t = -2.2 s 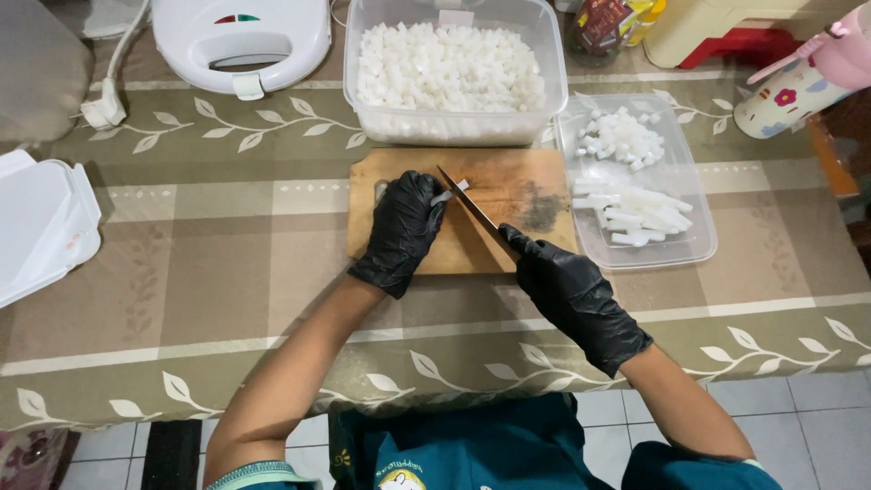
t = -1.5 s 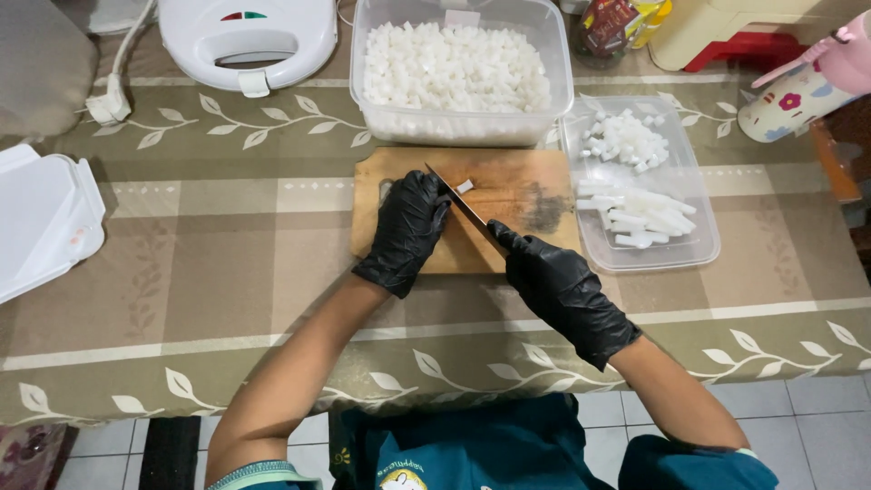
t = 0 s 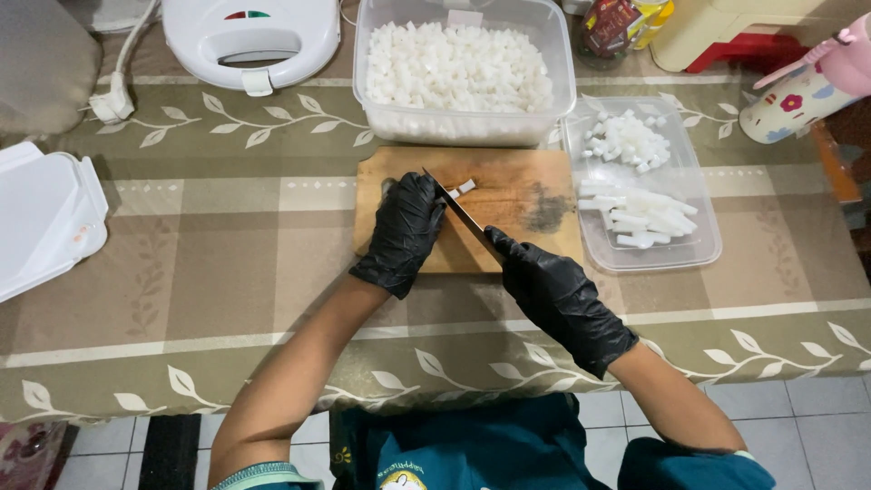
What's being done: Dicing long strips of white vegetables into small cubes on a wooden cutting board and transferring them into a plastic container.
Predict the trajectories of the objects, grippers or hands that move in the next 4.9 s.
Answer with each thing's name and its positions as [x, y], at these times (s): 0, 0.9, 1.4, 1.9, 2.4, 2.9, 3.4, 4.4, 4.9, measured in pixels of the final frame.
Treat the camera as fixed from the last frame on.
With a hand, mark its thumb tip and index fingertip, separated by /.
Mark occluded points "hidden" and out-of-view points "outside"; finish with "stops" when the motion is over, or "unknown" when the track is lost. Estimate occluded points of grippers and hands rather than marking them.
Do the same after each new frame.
kitchen knife: [490, 246] [494, 251] [462, 242] [427, 223] [432, 229] [452, 228] stops
left hand: [449, 200]/[437, 180] [454, 200]/[444, 189] [439, 87]/[407, 41] [424, 44]/[432, 43] [456, 158]/[452, 134] [457, 206]/[445, 182] [460, 202]/[449, 180] [458, 190]/[447, 181] [459, 187]/[447, 177]
right hand: [504, 276]/[496, 232] [509, 281]/[502, 240] [498, 254]/[474, 227] [472, 226]/[435, 218] [455, 244]/[437, 221] [468, 189]/[463, 164] [449, 198]/[444, 174] [444, 193]/[445, 171] [443, 202]/[441, 172]

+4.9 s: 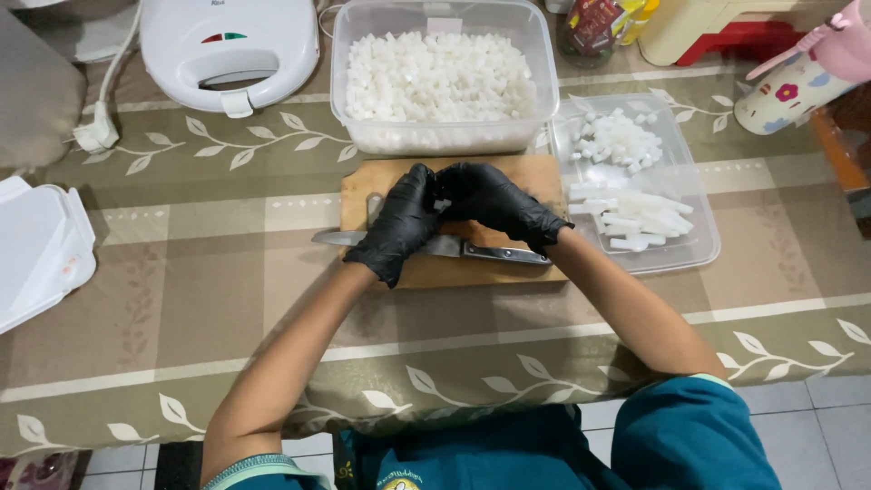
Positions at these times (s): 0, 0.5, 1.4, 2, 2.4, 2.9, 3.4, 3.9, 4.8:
white vegetable strip: [442, 204] [445, 205] hidden hidden [654, 148] hidden hidden hidden hidden
left hand: [446, 199]/[433, 190] [453, 201]/[447, 178] [665, 119]/[669, 114] [635, 128]/[659, 114] [639, 148]/[651, 132] [579, 187]/[587, 172] [581, 194]/[579, 178] [581, 185]/[579, 165] [465, 207]/[457, 189]
right hand: [429, 216]/[426, 185] [435, 212]/[434, 184] [658, 137]/[666, 110] [661, 128]/[664, 114] [673, 143]/[670, 118] [639, 191]/[634, 176] [631, 197]/[630, 176] [637, 190]/[636, 174] [508, 232]/[502, 215]

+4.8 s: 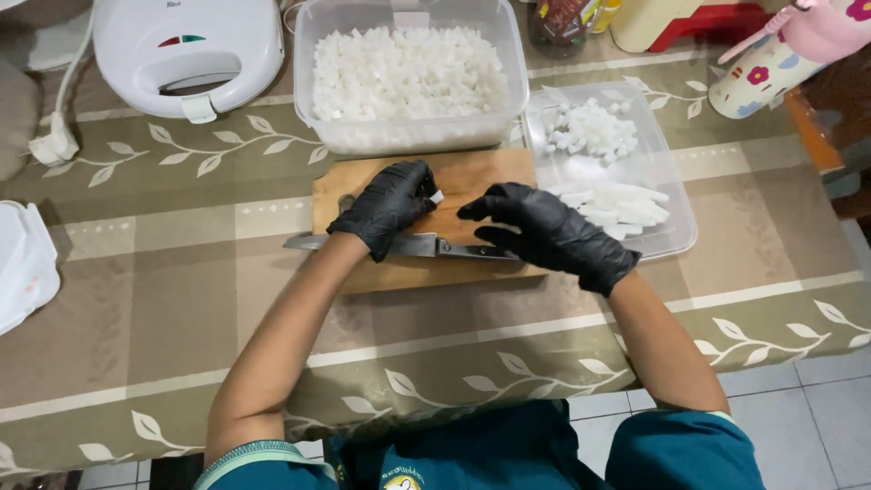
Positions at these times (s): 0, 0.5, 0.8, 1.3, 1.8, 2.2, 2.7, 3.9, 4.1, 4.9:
kitchen knife: [415, 245] [406, 246] [404, 234] [492, 225] [491, 247] [492, 255] [486, 251] [482, 255] [477, 250] [479, 262]
left hand: [437, 208]/[428, 190] [413, 185]/[405, 171] [409, 181]/[401, 164] [412, 198]/[406, 178] [436, 208]/[431, 188] [437, 209]/[433, 191] [436, 207]/[431, 190] [429, 205]/[422, 193] stops
right hand: [474, 233]/[467, 216] [423, 258]/[412, 227] [428, 249]/[414, 226] [492, 249]/[491, 218] [499, 260]/[490, 229] [500, 265]/[489, 236] [480, 257]/[477, 231] [482, 262]/[478, 236] [476, 256]/[474, 232] [480, 274]/[475, 241]

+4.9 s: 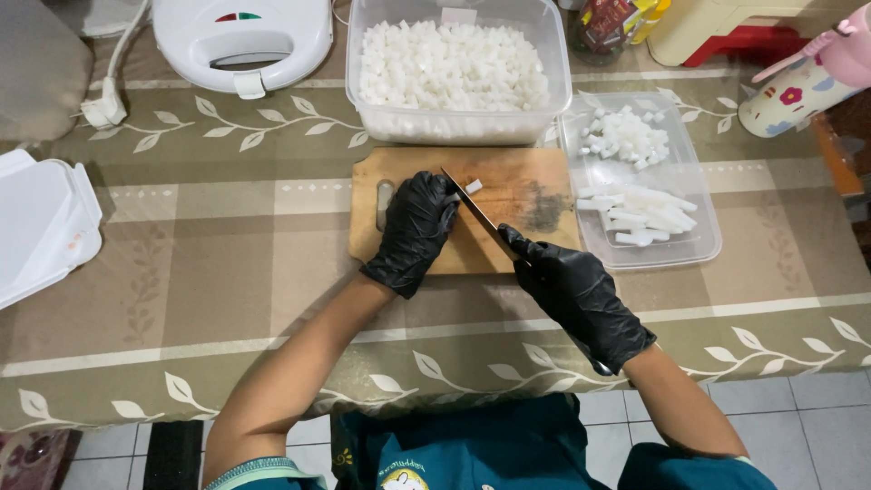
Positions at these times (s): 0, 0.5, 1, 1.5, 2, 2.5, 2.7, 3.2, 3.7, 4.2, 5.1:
kitchen knife: [512, 255] [501, 242] [514, 255] [505, 255] [496, 247] [503, 256] [506, 257] [474, 238] [451, 227] [452, 230] [463, 232]
left hand: [457, 199]/[449, 186] [456, 200]/[449, 184] [451, 201]/[441, 184] [450, 202]/[440, 187] [450, 204]/[441, 189] [453, 204]/[444, 189] [453, 201]/[445, 188] [437, 170]/[430, 155] [451, 203]/[455, 182] [458, 197]/[456, 175] [466, 193]/[456, 175]
right hand: [512, 266]/[509, 234] [498, 248]/[495, 223] [517, 263]/[511, 233] [510, 264]/[501, 232] [489, 253]/[486, 226] [512, 267]/[503, 236] [511, 264]/[505, 235] [501, 251]/[472, 222] [447, 238]/[454, 224] [454, 239]/[457, 230] [463, 198]/[455, 171]

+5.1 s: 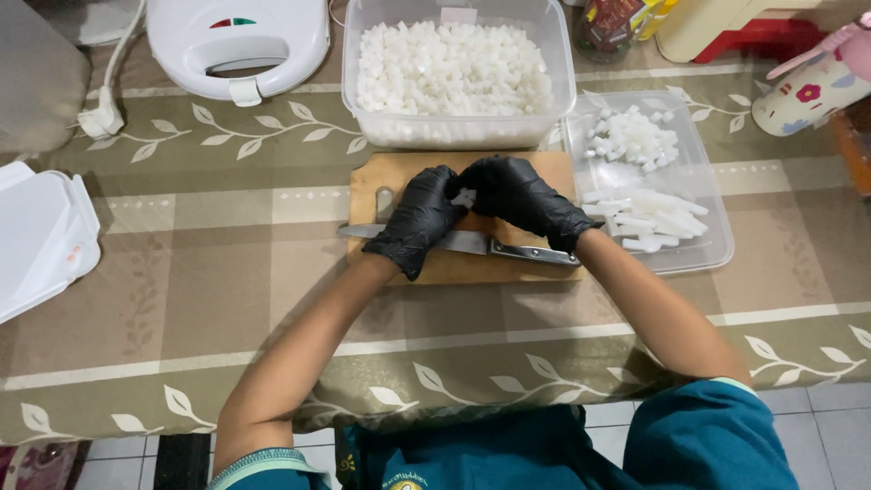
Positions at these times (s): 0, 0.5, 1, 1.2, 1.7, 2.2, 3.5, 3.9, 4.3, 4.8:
white vegetable strip: [464, 199] [464, 199] [459, 199] [461, 199] [500, 190] [653, 120] hidden hidden hidden hidden
left hand: [468, 198]/[457, 180] [469, 201]/[453, 180] [469, 199]/[455, 184] [467, 196]/[454, 182] [507, 196]/[497, 168] [639, 132]/[641, 110] [623, 150]/[631, 139] [637, 193]/[641, 179] stops
right hand: [465, 205]/[456, 177] [457, 210]/[454, 181] [454, 210]/[450, 184] [450, 209]/[446, 181] [491, 202]/[489, 169] [653, 132]/[646, 104] [650, 172]/[655, 154] [681, 161]/[675, 152] [672, 200]/[667, 176] [668, 194]/[667, 176]

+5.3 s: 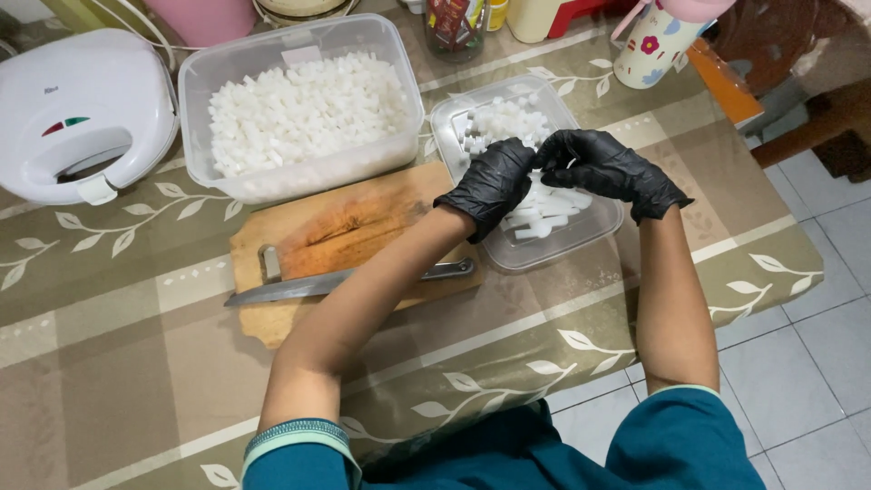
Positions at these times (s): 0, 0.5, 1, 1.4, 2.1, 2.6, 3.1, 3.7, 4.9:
kitchen knife: [347, 280] [347, 280] [347, 280] [347, 280] [348, 285] [392, 256] [398, 263] [400, 267] [398, 279]
white vegetable strip: [535, 174] [474, 171] [330, 236] [323, 246] [314, 253] [314, 253] [338, 240] stops
left hand: [527, 179]/[530, 162] [471, 188]/[469, 169] [345, 253]/[338, 240] [332, 253]/[322, 244] [317, 239]/[299, 224] [283, 231]/[260, 224] [345, 238]/[319, 220] [344, 235]/[328, 225] [337, 244]/[324, 237]
right hand: [542, 178]/[537, 161] [537, 156]/[532, 145] [510, 171]/[499, 161] [501, 178]/[486, 172] [379, 299]/[352, 270] [403, 271]/[384, 240] [407, 266]/[395, 243] [407, 277]/[399, 252] [401, 288]/[395, 266]

